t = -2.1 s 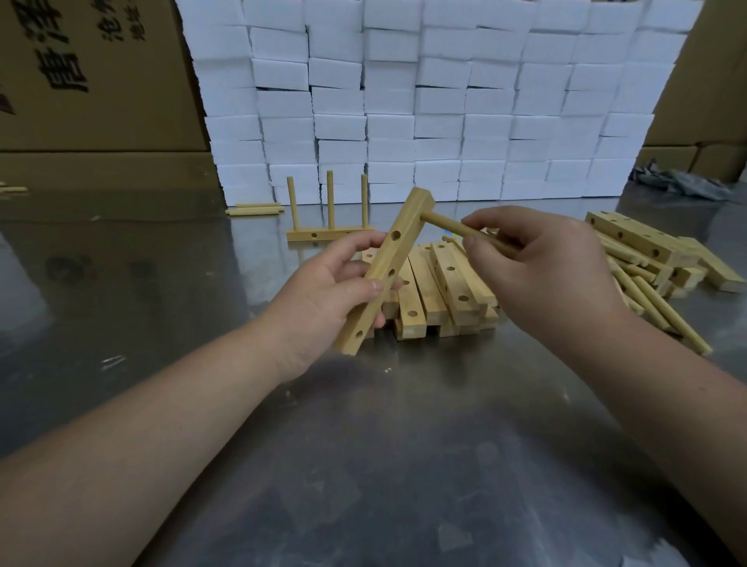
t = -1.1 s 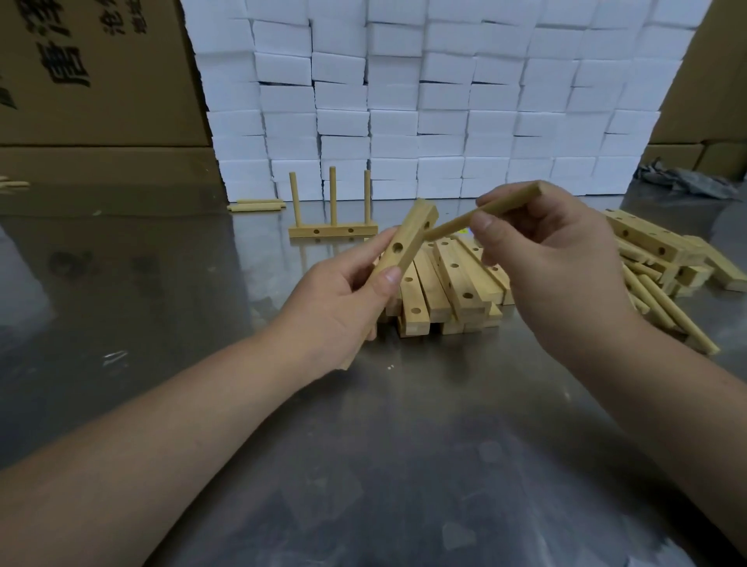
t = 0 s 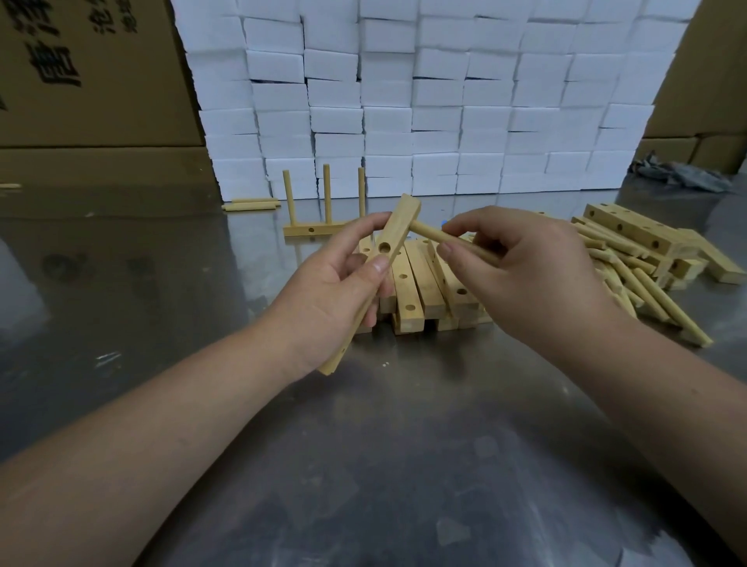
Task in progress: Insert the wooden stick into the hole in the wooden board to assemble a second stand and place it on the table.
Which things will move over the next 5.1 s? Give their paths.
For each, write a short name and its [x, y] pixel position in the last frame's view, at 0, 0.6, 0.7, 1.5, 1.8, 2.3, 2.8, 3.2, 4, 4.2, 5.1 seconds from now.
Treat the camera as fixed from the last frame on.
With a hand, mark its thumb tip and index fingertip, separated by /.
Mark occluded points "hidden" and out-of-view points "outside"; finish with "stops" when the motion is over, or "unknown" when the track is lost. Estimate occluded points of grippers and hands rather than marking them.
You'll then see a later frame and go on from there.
wooden board with holes: [370, 283] [369, 282] [368, 283] [384, 249] [396, 239] [400, 240] [354, 226] [298, 240] [346, 228] [370, 235] [372, 236]
round wooden stick: [458, 244] [461, 241] [462, 243] [480, 220] [491, 217] [486, 223] [430, 195] [342, 174] [416, 166] [454, 178] [454, 194]
left hand: [387, 250]/[408, 210] [388, 242]/[411, 201] [388, 246]/[415, 204] [359, 228]/[400, 231] [365, 242]/[401, 230] [379, 240]/[409, 220] [331, 231]/[355, 231] [289, 247]/[311, 245] [331, 244]/[355, 220] [349, 251]/[378, 214] [358, 247]/[379, 210]
right hand: [437, 238]/[428, 229] [445, 239]/[442, 231] [444, 240]/[440, 233] [460, 209]/[457, 205] [471, 205]/[458, 194] [470, 207]/[454, 229] [527, 164]/[506, 201] [548, 272]/[534, 272] [446, 251]/[436, 268] [446, 246]/[430, 258] [445, 244]/[434, 256]

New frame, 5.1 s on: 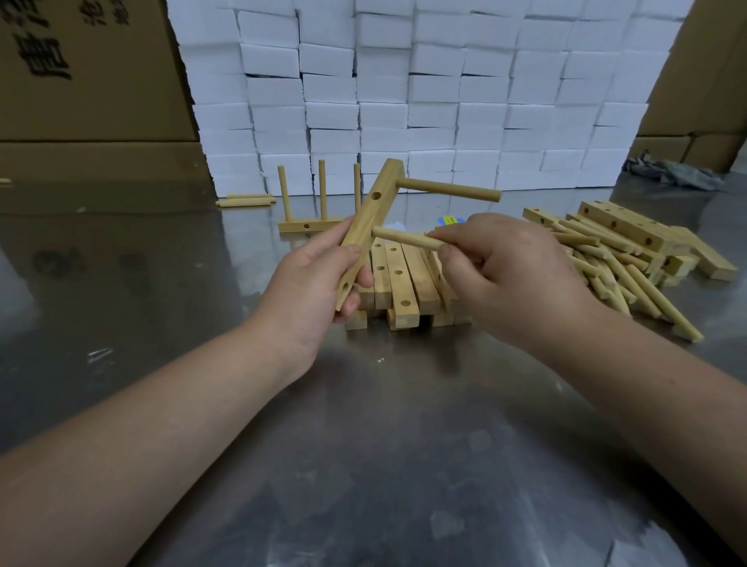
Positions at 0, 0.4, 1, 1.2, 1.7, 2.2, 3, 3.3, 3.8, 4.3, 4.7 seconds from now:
wooden board with holes: [368, 231] [367, 229] [378, 222] [377, 219] [382, 212] [385, 200] [322, 205] [325, 206] [326, 207] [340, 213] [337, 214]
round wooden stick: [449, 189] [448, 187] [469, 179] [472, 179] [482, 178] [489, 161] [369, 127] [376, 134] [370, 125] [379, 129] [397, 140]
round wooden stick: [423, 242] [420, 246] [434, 237] [435, 239] [439, 239] [441, 230] [356, 174] [362, 180] [359, 165] [393, 175] [401, 195]
round wooden stick: hidden hidden hidden hidden hidden hidden hidden hidden [509, 192] [401, 251] [404, 270]
left hand: [353, 243]/[374, 205] [358, 233]/[378, 202] [373, 228]/[391, 187] [373, 230]/[390, 185] [378, 231]/[383, 167] [381, 259]/[366, 187] [309, 231]/[321, 241] [310, 232]/[325, 239] [289, 214]/[326, 223] [351, 234]/[368, 247] [333, 235]/[364, 259]
right hand: [440, 240]/[430, 252] [443, 245]/[424, 252] [425, 239]/[415, 227] [427, 237]/[413, 230] [428, 226]/[409, 239] [435, 212]/[417, 220] [560, 265]/[548, 276] [539, 280]/[546, 292] [517, 192]/[520, 191] [429, 243]/[405, 234] [418, 262]/[395, 256]

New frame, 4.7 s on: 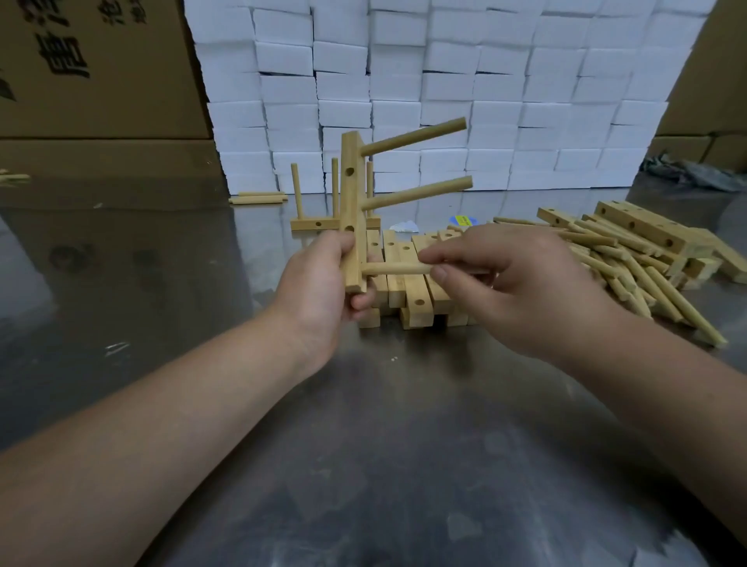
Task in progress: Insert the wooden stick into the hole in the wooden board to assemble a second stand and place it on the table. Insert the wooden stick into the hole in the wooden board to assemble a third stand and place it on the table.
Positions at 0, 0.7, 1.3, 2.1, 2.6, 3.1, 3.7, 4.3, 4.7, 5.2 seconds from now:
wooden board with holes: [353, 212] [373, 208] [376, 189] [395, 234] [401, 246] [423, 232] [351, 160] [338, 229] [339, 227] [336, 220]
round wooden stick: [414, 137] [449, 136] [465, 119] [476, 146] [480, 156] [486, 152] [385, 73] [371, 193] [370, 192] [366, 186]
round wooden stick: [417, 193] [444, 202] [451, 196] [410, 186] [392, 179] [412, 166] [326, 99] [336, 191] [334, 193] [333, 186]
round wooden stick: [420, 269] [430, 277] [430, 278] [331, 231] [300, 200] [342, 176] [265, 123] [297, 194] [298, 192] [298, 188]
left hand: [348, 233]/[378, 257] [365, 230]/[388, 259] [367, 215]/[387, 226] [361, 237]/[378, 249] [342, 236]/[381, 259] [354, 228]/[358, 210] [298, 179]/[296, 174] [302, 229]/[295, 222] [309, 223]/[293, 227] [307, 216]/[289, 223]
right hand: [434, 261]/[410, 254] [411, 281]/[400, 267] [407, 264]/[408, 291] [497, 196]/[506, 153] [441, 246]/[448, 205] [466, 220]/[469, 203] [404, 277]/[391, 259] [344, 391]/[340, 387] [354, 393]/[361, 414] unknown

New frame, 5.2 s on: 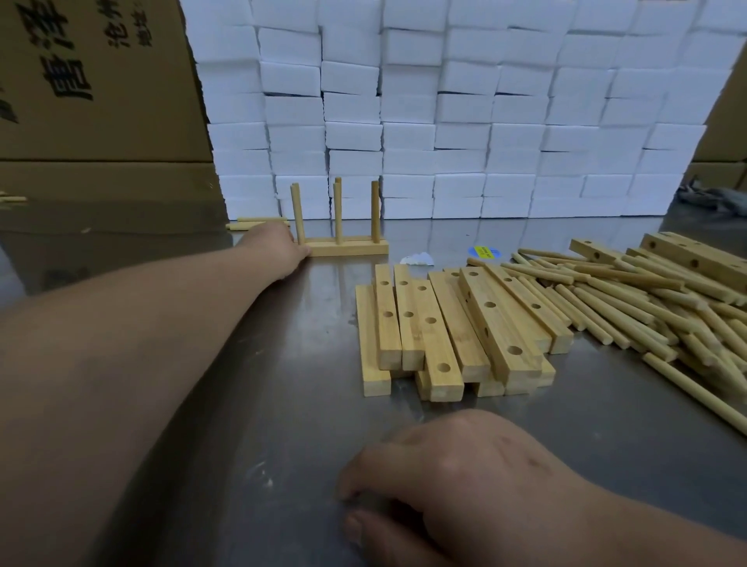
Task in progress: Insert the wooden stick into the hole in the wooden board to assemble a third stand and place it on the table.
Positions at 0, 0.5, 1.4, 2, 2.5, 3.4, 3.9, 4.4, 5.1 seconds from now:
wooden board with holes: [386, 316] [386, 316] [387, 310] [349, 253] [417, 263] [402, 232] [381, 243] [391, 250] [382, 233]
round wooden stick: hidden hidden hidden [572, 215] [482, 305] [466, 330] [460, 350] [457, 362] [450, 362]
left hand: [309, 245]/[289, 252] [293, 236]/[288, 241] [414, 339]/[406, 299] [307, 264]/[325, 237] [358, 273]/[388, 250] [380, 321]/[403, 280] [351, 272]/[386, 309] [361, 291]/[398, 329] [359, 287]/[392, 311]

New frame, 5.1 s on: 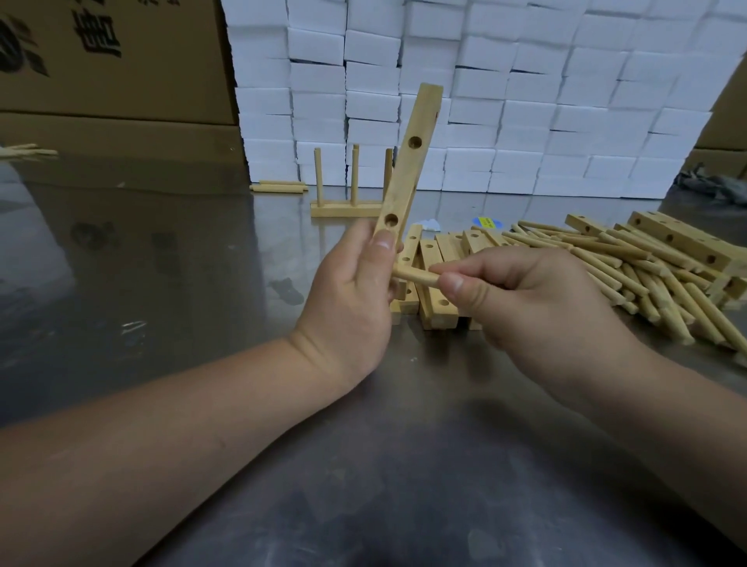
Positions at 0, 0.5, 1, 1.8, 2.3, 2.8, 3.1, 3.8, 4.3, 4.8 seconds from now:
wooden board with holes: [405, 187] [407, 193] [385, 205] [403, 205] [398, 202] [414, 220] [418, 227] stops
round wooden stick: [449, 284] [450, 288] [424, 269] [432, 293] [435, 292] [432, 331] [441, 335] [441, 347] [452, 347] [452, 345]
round wooden stick: [590, 370] [590, 370] [590, 370] [607, 139] [459, 247] [467, 243] [472, 253] [474, 265] stops
left hand: [386, 227]/[408, 249] [388, 224]/[403, 257] [346, 222]/[369, 251] [367, 224]/[397, 254] [363, 236]/[396, 265] [385, 230]/[419, 230] [395, 236]/[424, 200] [398, 249]/[427, 221] [406, 236]/[432, 202] [407, 234]/[437, 195]
right hand: [430, 274]/[420, 278] [425, 274]/[415, 273] [575, 129]/[534, 158] [620, 152]/[581, 162] [482, 259]/[451, 259] [469, 248]/[459, 252] [465, 257]/[459, 267] [456, 273]/[440, 253] [450, 264]/[448, 262] [442, 261]/[418, 267]

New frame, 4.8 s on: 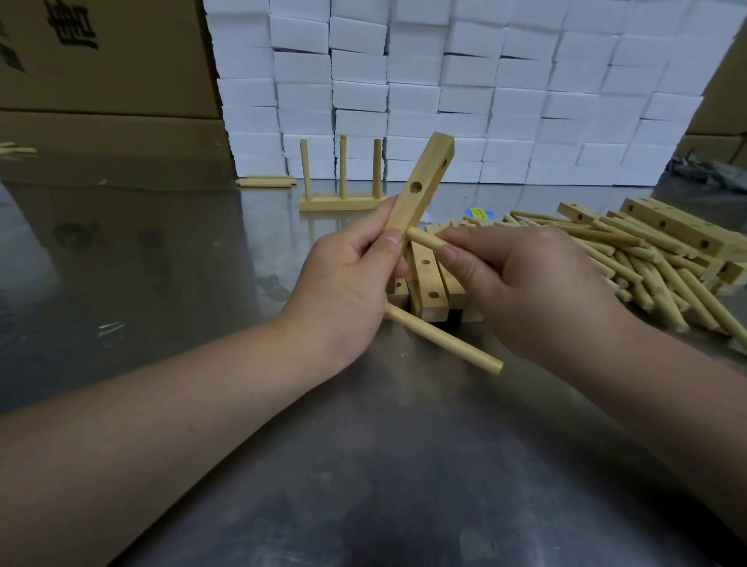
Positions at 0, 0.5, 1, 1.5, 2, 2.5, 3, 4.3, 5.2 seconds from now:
wooden board with holes: [407, 222] [412, 216] [410, 211] [358, 215] [375, 222] [378, 225] [377, 225] [407, 243] [393, 269]
round wooden stick: [442, 338] [445, 341] [441, 337] [405, 300] [410, 320] [410, 323] [411, 322] [424, 354] [440, 382]
round wooden stick: [460, 255] [468, 246] [468, 244] [419, 224] [438, 247] [439, 252] [437, 248] [468, 282] [472, 287]
round wooden stick: hidden hidden hidden hidden hidden hidden [550, 206] [502, 219] [482, 223]
left hand: [393, 225]/[423, 183] [396, 219]/[429, 174] [402, 222]/[428, 167] [349, 214]/[380, 194] [365, 223]/[392, 193] [367, 224]/[392, 194] [365, 225]/[390, 192] [396, 246]/[418, 197] [406, 229]/[432, 179]
right hand: [429, 251]/[405, 258] [441, 222]/[423, 251] [442, 216]/[423, 264] [600, 177]/[581, 191] [549, 270]/[573, 265] [550, 269]/[573, 257] [580, 208]/[576, 213] [488, 220]/[479, 208] [471, 229]/[455, 207]

